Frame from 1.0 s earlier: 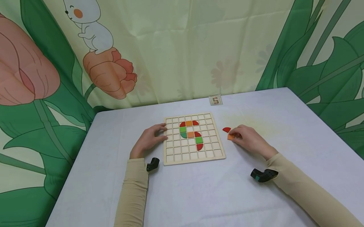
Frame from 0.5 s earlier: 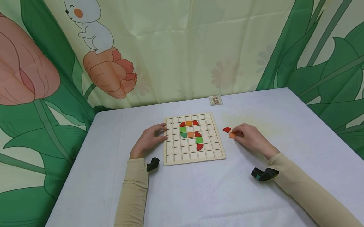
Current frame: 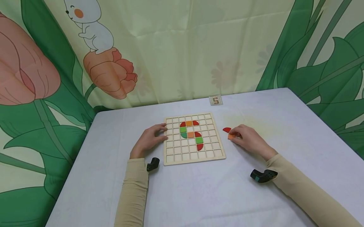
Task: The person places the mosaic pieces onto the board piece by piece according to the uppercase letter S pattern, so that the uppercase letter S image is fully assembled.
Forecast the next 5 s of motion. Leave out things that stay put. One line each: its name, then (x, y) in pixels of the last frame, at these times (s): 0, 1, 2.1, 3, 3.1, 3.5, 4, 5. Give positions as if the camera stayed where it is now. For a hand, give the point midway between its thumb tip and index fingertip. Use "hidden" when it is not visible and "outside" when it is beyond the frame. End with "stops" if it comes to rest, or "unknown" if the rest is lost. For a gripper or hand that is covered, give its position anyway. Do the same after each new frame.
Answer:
orange square mosaic tile: (231, 136) (199, 147) (193, 148) stops
right hand: (233, 137) (200, 148) (195, 149) (223, 129) (230, 127) (233, 128) (227, 129) (226, 128)

